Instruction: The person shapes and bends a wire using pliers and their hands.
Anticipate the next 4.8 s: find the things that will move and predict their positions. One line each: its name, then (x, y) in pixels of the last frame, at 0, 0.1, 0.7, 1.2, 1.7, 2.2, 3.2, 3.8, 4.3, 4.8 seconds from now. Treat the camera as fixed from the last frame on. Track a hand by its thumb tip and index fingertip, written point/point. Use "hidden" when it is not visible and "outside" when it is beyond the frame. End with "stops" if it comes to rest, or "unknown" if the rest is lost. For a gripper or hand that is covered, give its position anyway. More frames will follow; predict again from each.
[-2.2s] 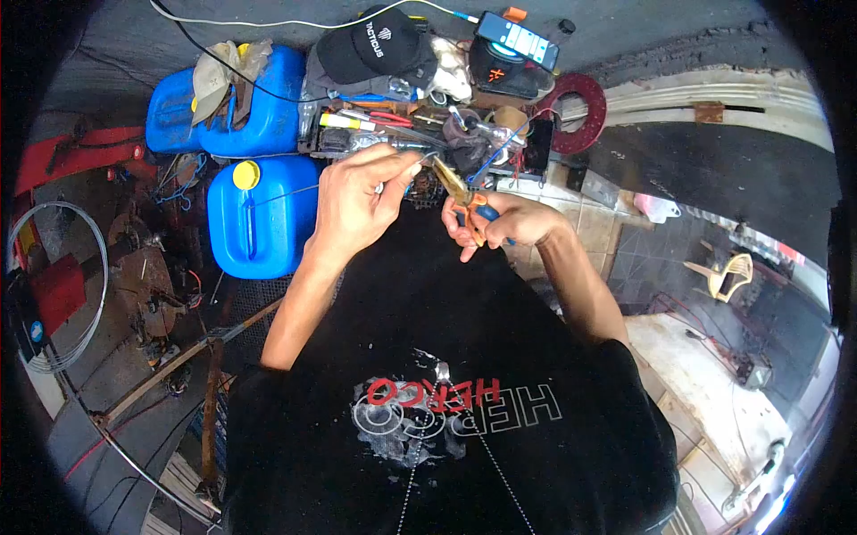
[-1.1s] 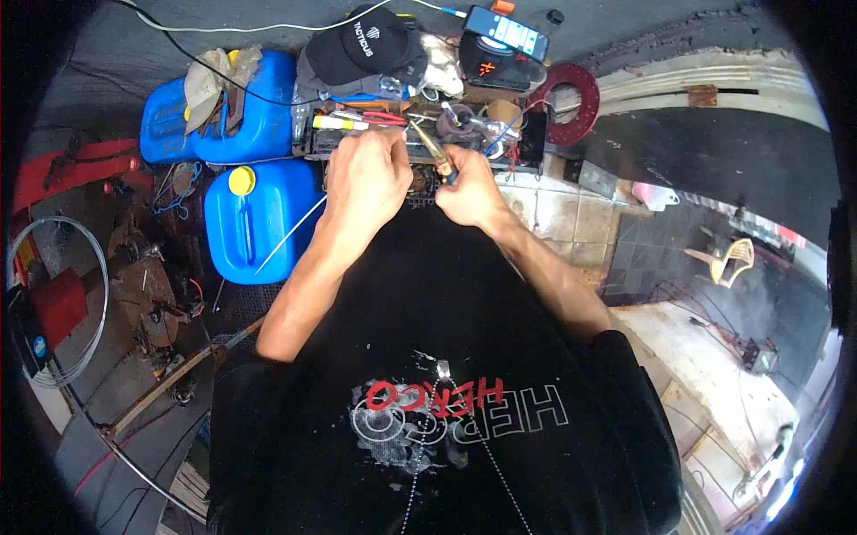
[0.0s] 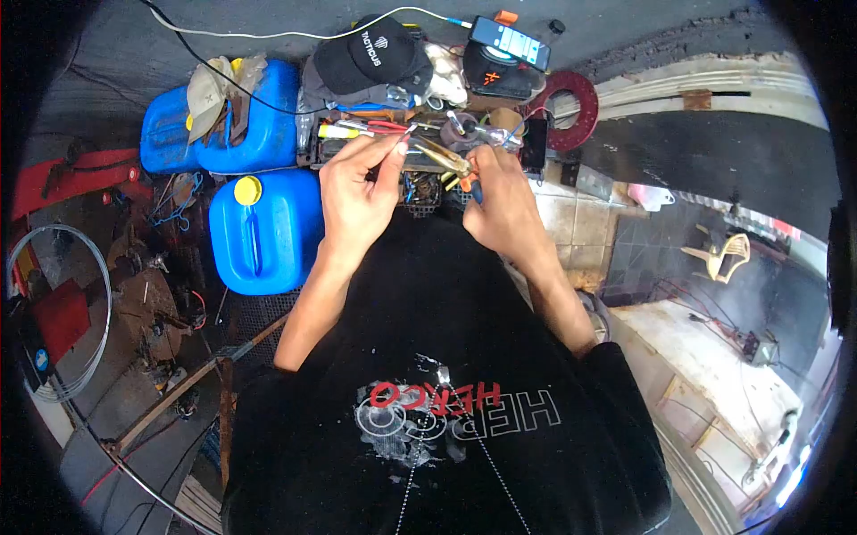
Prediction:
needle-nose pliers with blue and orange handles: (463, 170) (463, 170) (456, 168) (431, 158) (437, 180) (430, 199) (448, 258) (493, 285) (517, 241) (486, 172)
short silver wire with looped end: (408, 132) (414, 138) (410, 149) (390, 150) (386, 142) (399, 149) (404, 213) (461, 246) (484, 194) (431, 153)
left hand: (402, 146)/(402, 130) (409, 152)/(407, 137) (412, 160)/(420, 173) (393, 151)/(398, 165) (380, 141)/(392, 166) (393, 152)/(400, 186) (403, 202)/(377, 208) (461, 234)/(412, 222) (486, 192)/(437, 195) (435, 166)/(443, 177)
right hand: (481, 193)/(475, 161) (478, 193)/(475, 159) (468, 192)/(462, 172) (451, 176)/(447, 159) (453, 228)/(421, 201) (425, 261)/(399, 250) (455, 270)/(440, 305) (511, 305)/(507, 346) (538, 262)/(508, 297) (483, 182)/(482, 165)

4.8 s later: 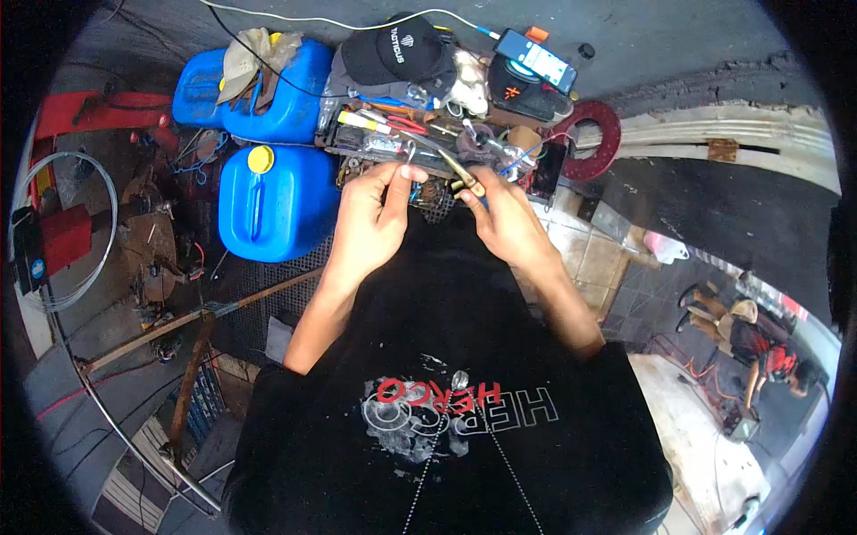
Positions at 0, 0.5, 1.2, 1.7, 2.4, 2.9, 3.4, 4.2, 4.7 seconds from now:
needle-nose pliers with blue and orange handles: (471, 183) (424, 184) (403, 189) (410, 198) (433, 202) (447, 232) (442, 245) (439, 218) (451, 214)
short silver wire with looped end: (410, 154) (376, 159) (358, 167) (352, 164) (391, 169) (404, 196) (401, 211) (396, 179) (410, 178)
left hand: (409, 167)/(419, 180) (368, 175)/(385, 202) (346, 183)/(353, 216) (338, 166)/(335, 204) (378, 176)/(366, 203) (393, 197)/(381, 211) (393, 214)/(372, 229) (389, 181)/(387, 195) (400, 195)/(407, 192)
right hand: (466, 192)/(469, 175) (413, 193)/(417, 165) (386, 184)/(394, 164) (389, 205)/(396, 192) (420, 217)/(427, 225) (413, 258)/(429, 256) (414, 293)/(438, 283) (423, 245)/(425, 245) (434, 224)/(438, 211)

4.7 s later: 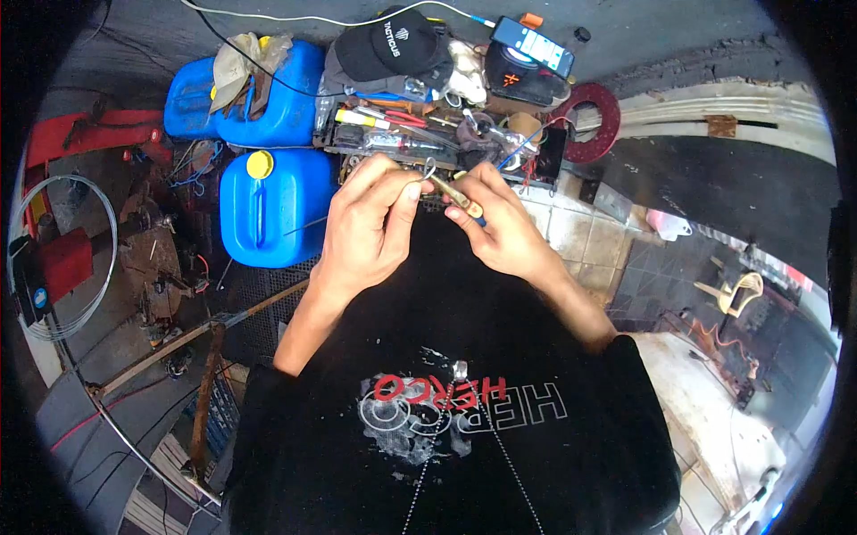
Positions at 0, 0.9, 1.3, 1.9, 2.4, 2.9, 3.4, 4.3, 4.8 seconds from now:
needle-nose pliers with blue and orange handles: (467, 205) (459, 198) (453, 191) (425, 164) (419, 180) (422, 164) (429, 169) (419, 177) (421, 205)
short silver wire with looped end: (427, 170) (417, 165) (411, 169) (391, 142) (393, 168) (384, 146) (365, 148) (366, 160) (386, 169)
left hand: (418, 187)/(424, 184) (406, 179)/(410, 180) (406, 182)/(404, 199) (389, 147)/(390, 168) (390, 168)/(392, 175) (381, 149)/(388, 160) (360, 153)/(373, 154) (360, 171)/(370, 180) (375, 174)/(388, 164)
right hand: (450, 216)/(453, 202) (445, 197)/(448, 176) (433, 194)/(436, 173) (417, 181)/(433, 181) (432, 197)/(432, 190) (425, 180)/(424, 175) (420, 176)/(427, 166) (388, 190)/(406, 177) (400, 231)/(412, 232)

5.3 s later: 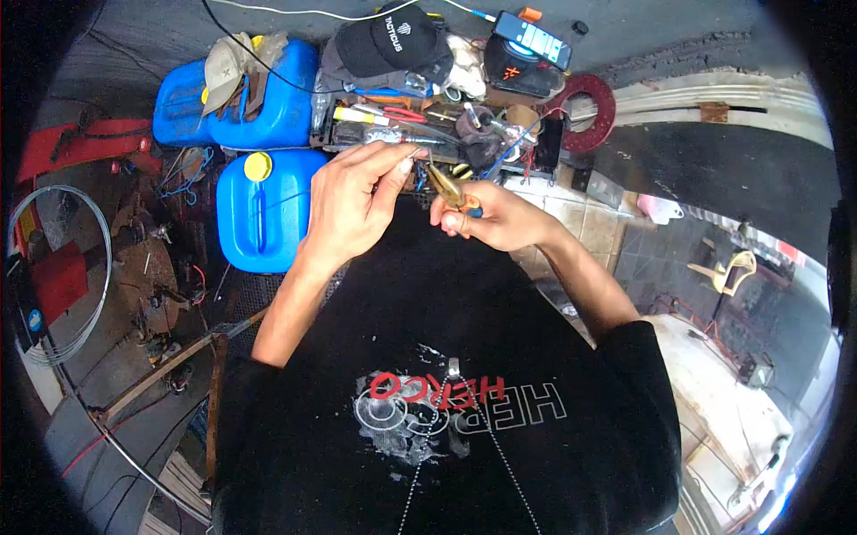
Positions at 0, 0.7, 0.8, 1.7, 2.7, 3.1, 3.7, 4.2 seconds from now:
needle-nose pliers with blue and orange handles: (458, 199) (473, 214) (474, 217) (478, 230) (473, 191) (489, 168) (488, 161) (474, 170)
short silver wire with looped end: (419, 158) (440, 199) (444, 204) (439, 217) (439, 173) (418, 137) (431, 149) (430, 145)
left hand: (410, 161)/(417, 152) (426, 194)/(424, 186) (428, 200)/(429, 191) (427, 215)/(416, 199) (433, 166)/(427, 174) (418, 149)/(432, 166) (428, 158)/(441, 186) (432, 151)/(446, 178)
right hand: (442, 224)/(438, 225) (469, 247)/(460, 240) (468, 248)/(461, 243) (445, 262)/(457, 249) (432, 199)/(444, 201) (468, 197)/(460, 185) (475, 176)/(471, 157) (445, 186)/(458, 184)

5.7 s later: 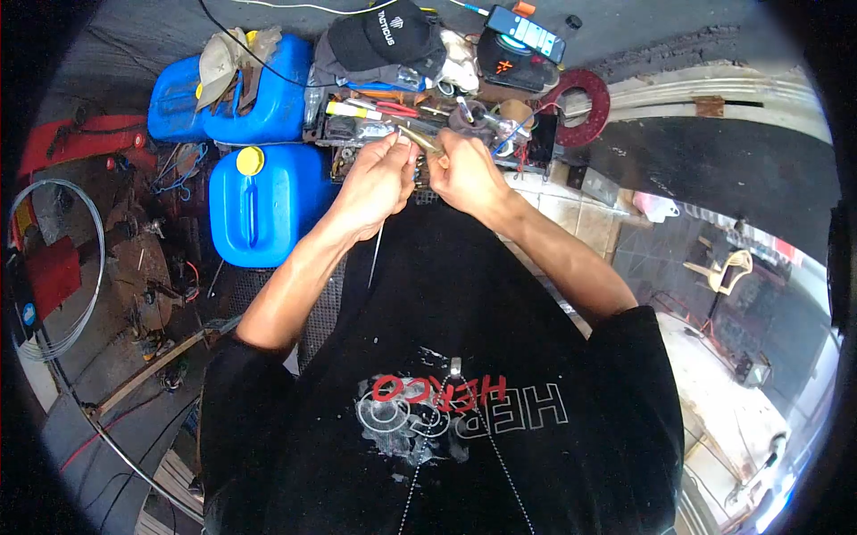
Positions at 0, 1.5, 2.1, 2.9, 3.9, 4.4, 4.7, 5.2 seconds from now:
needle-nose pliers with blue and orange handles: (434, 147) (455, 160) (449, 157) (423, 170) (433, 173) (437, 167) stops
short silver wire with looped end: (380, 235) (395, 130) (403, 140) (395, 150) (301, 186) (301, 184) (303, 183) (310, 188)
left hand: (408, 136)/(415, 157) (395, 143)/(408, 152) (405, 151)/(418, 164) (394, 158)/(402, 165) (387, 150)/(387, 145) (388, 145)/(389, 135) (391, 144)/(392, 137) (393, 144)/(386, 153)
right hand: (432, 156)/(442, 156) (446, 166)/(456, 147) (440, 162)/(452, 148) (423, 185)/(430, 182) (415, 184)/(425, 177) (422, 176)/(432, 168) (421, 171)/(432, 165) (414, 166)/(430, 177)

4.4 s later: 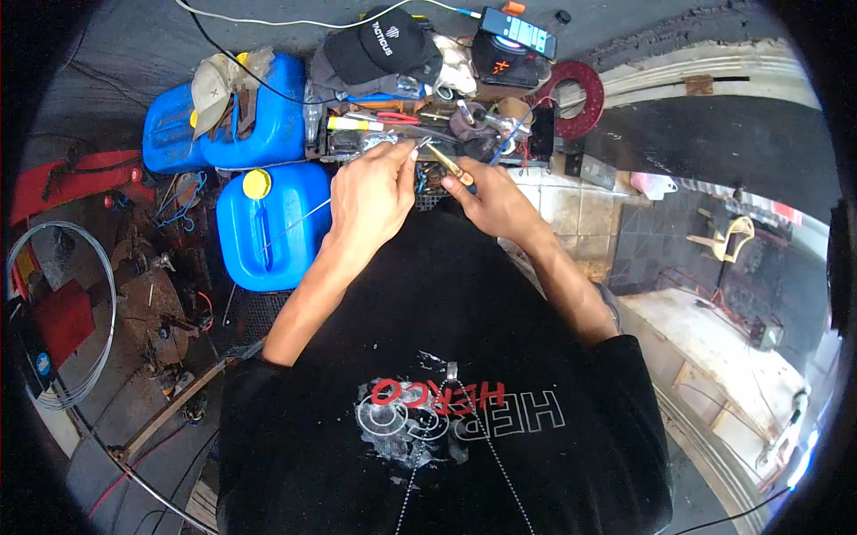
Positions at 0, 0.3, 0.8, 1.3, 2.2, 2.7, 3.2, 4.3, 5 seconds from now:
needle-nose pliers with blue and orange handles: (458, 173) (458, 171) (449, 171) (443, 165) (454, 172) (451, 186) (461, 216) (506, 193) (462, 165)
short silver wire with looped end: (328, 202) (330, 201) (335, 205) (333, 202) (409, 133) (409, 147) (439, 172) (408, 195) (263, 252)
left hand: (413, 156)/(410, 146) (415, 155)/(413, 148) (415, 154)/(407, 164) (409, 147)/(406, 145) (407, 144)/(412, 138) (407, 155)/(410, 148) (432, 173)/(423, 176) (483, 166)/(474, 171) (242, 236)/(246, 234)
right hand: (445, 183)/(452, 174) (444, 178)/(451, 171) (433, 174)/(449, 183) (430, 170)/(440, 164) (439, 186)/(459, 195) (434, 203)/(453, 222) (429, 246)/(456, 266) (491, 197)/(508, 227) (451, 175)/(451, 189)

